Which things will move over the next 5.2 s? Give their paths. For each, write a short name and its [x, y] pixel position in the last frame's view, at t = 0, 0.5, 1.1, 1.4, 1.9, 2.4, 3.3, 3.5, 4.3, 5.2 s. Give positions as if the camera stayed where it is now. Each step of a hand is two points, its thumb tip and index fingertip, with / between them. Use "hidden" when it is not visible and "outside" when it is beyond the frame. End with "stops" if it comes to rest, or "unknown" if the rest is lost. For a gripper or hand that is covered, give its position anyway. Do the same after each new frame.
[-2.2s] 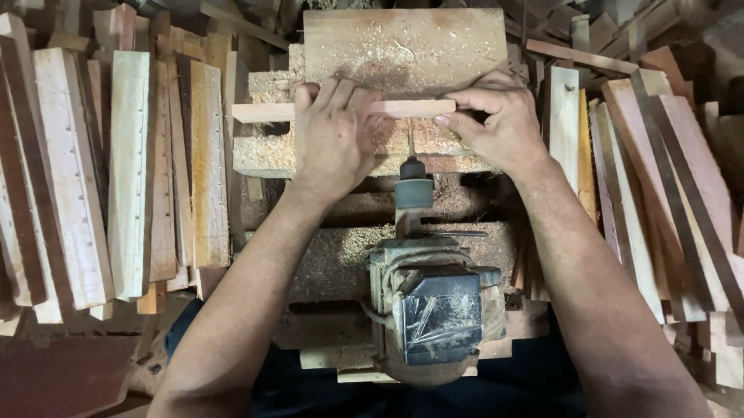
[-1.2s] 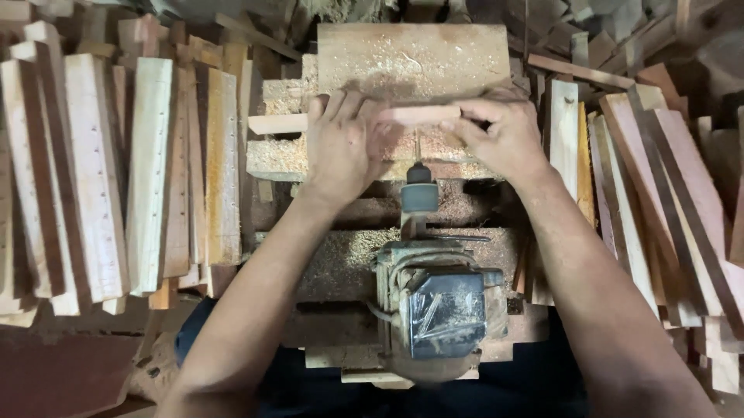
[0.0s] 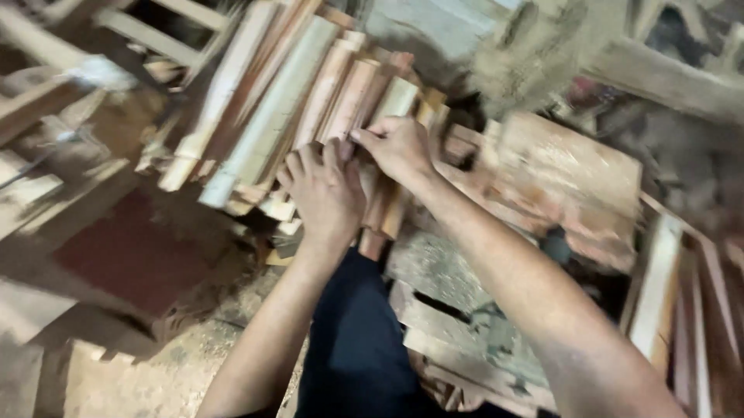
pinkish wooden slat: [345, 116] [324, 136] stops
pale cream wooden slat: [657, 284] [657, 284] [656, 292] [706, 288] [681, 218] [610, 199] [594, 199] [594, 201] [592, 207] [588, 204]
left hand: [356, 172]/[335, 148] [652, 285]/[662, 261] [672, 355]/[652, 334] [725, 374]/[692, 339] [618, 224]/[631, 207] [540, 187]/[554, 176] [534, 191]/[544, 173] [541, 191]/[542, 176] [536, 193]/[542, 177] [520, 204]/[536, 177]
right hand: [353, 132]/[360, 134] [661, 255]/[658, 248] [649, 333]/[651, 333] [727, 324]/[703, 328] [719, 233]/[706, 234] [656, 207]/[670, 205] [588, 202]/[618, 195] [587, 203]/[618, 198] [594, 204]/[622, 208] [592, 208]/[623, 206]

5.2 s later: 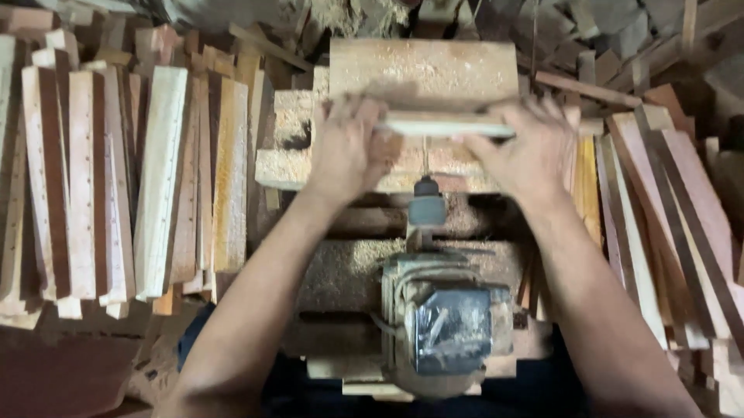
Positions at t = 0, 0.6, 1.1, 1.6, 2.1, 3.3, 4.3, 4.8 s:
pale cream wooden slat: [465, 124] [458, 125] [454, 128] [445, 124] [443, 128] [432, 128] [414, 123] [411, 128]
left hand: [386, 157]/[384, 120] [394, 136]/[381, 117] [395, 136]/[378, 122] [398, 138]/[384, 118] [396, 137]/[381, 120] [395, 134]/[383, 122] [386, 137]/[376, 115] [385, 134]/[372, 120]
right hand: [453, 135]/[485, 120] [455, 132]/[493, 120] [459, 136]/[495, 124] [442, 131]/[477, 120] [442, 140]/[477, 127] [463, 139]/[500, 125] [458, 135]/[485, 118] [455, 139]/[483, 124]

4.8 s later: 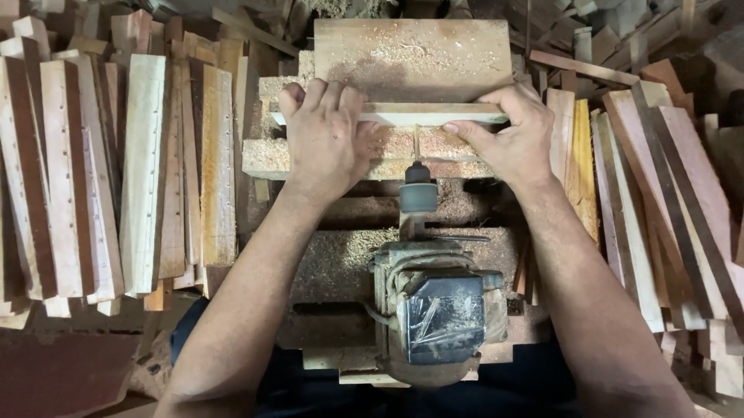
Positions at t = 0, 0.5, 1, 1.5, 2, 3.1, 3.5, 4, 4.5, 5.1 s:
pale cream wooden slat: [398, 113] [374, 106] [375, 110] [373, 117] [371, 98] outside [10, 191] stops
tan wooden slat with dark edge: [559, 156] [559, 156] [559, 156] [559, 156] [559, 156] [559, 156] [559, 156] [542, 194] [566, 159] [458, 102]
left hand: [374, 121]/[359, 106] [367, 124]/[368, 100] [374, 118]/[366, 107] [376, 124]/[363, 117] [389, 118]/[341, 80] [53, 232]/[2, 232] [182, 193]/[163, 158] [547, 226]/[551, 179] [623, 272]/[565, 217] [392, 124]/[405, 103]
right hand: [446, 124]/[475, 108] [449, 118]/[468, 95] [449, 121]/[465, 106] [449, 128]/[468, 112] [456, 113]/[468, 87] outside/[9, 175] [215, 155]/[207, 152] [554, 202]/[564, 193] [609, 172]/[595, 188] [469, 126]/[478, 103]

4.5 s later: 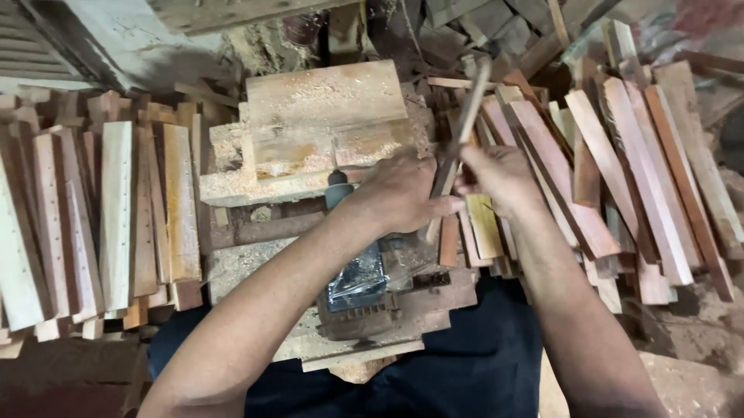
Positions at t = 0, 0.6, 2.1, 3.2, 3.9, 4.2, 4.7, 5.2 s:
tan wooden slat with dark edge: [458, 151] [371, 122] [377, 128] [378, 133] [366, 126] [364, 128] [366, 130] [360, 132]
left hand: [466, 211]/[437, 185] [308, 142]/[314, 125] [299, 139]/[299, 131] [300, 145]/[298, 137] [308, 145]/[278, 133] [314, 136]/[292, 132] [312, 140]/[294, 133] [310, 148]/[292, 136]
right hand: [462, 149]/[463, 163] [363, 134]/[364, 116] [359, 136]/[385, 119] [362, 140]/[389, 127] [357, 133]/[383, 109] [356, 131]/[379, 112] [361, 133]/[386, 116] [357, 139]/[384, 115]

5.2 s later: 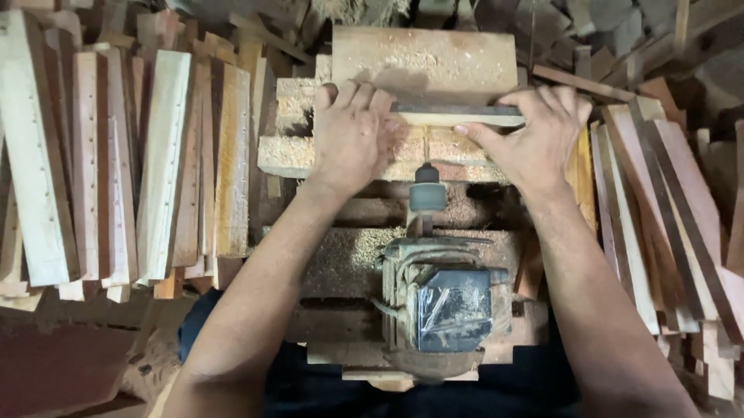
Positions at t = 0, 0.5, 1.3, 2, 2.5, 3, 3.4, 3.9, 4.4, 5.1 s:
tan wooden slat with dark edge: [444, 115] [441, 111] [429, 111] [410, 112] [410, 115] [395, 104] [390, 111] [388, 106] [389, 112] [389, 114]
left hand: [399, 127]/[379, 108] [396, 113]/[388, 100] [399, 119]/[392, 107] [405, 113]/[386, 103] [404, 120]/[382, 108] [383, 121]/[369, 96] [404, 115]/[386, 101] [417, 110]/[383, 104] [396, 119]/[383, 106] [401, 120]/[383, 109]
right hand: [458, 128]/[500, 105] [466, 122]/[503, 110] [467, 128]/[503, 110] [456, 124]/[487, 107] [453, 126]/[486, 110] [460, 120]/[484, 95] [454, 125]/[474, 110] [482, 108]/[502, 82] [461, 125]/[481, 109] [460, 127]/[478, 115]

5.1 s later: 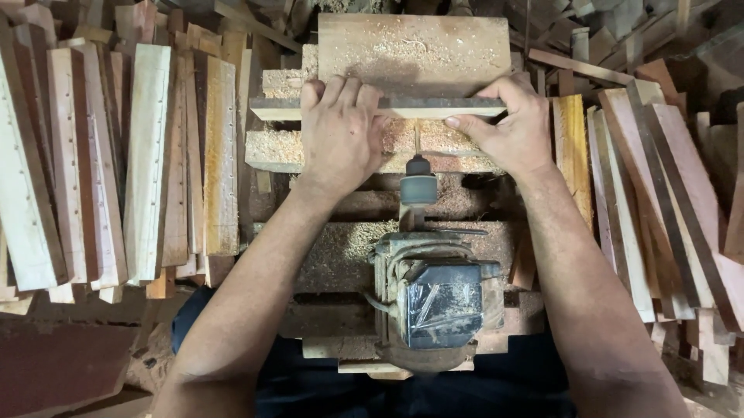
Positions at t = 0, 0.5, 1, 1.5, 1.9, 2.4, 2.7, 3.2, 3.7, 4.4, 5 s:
tan wooden slat with dark edge: [378, 108] [366, 96] [356, 104] [356, 110] [357, 115] [359, 111] [359, 111] [358, 103] [285, 161] outside outside
left hand: [390, 114]/[370, 103] [375, 116]/[369, 85] [387, 113]/[375, 100] [387, 112]/[377, 99] [386, 118]/[376, 110] [395, 112]/[375, 106] [393, 111]/[376, 106] [388, 117]/[381, 93] [291, 193]/[241, 152] [13, 227]/outside [111, 197]/[22, 162]
right hand: [451, 119]/[470, 106] [449, 111]/[459, 91] [438, 115]/[455, 100] [440, 114]/[452, 85] [442, 114]/[455, 98] [443, 119]/[462, 106] [446, 121]/[461, 108] [436, 116]/[454, 90] [409, 64]/[433, 69] outside [174, 162]/[193, 160]

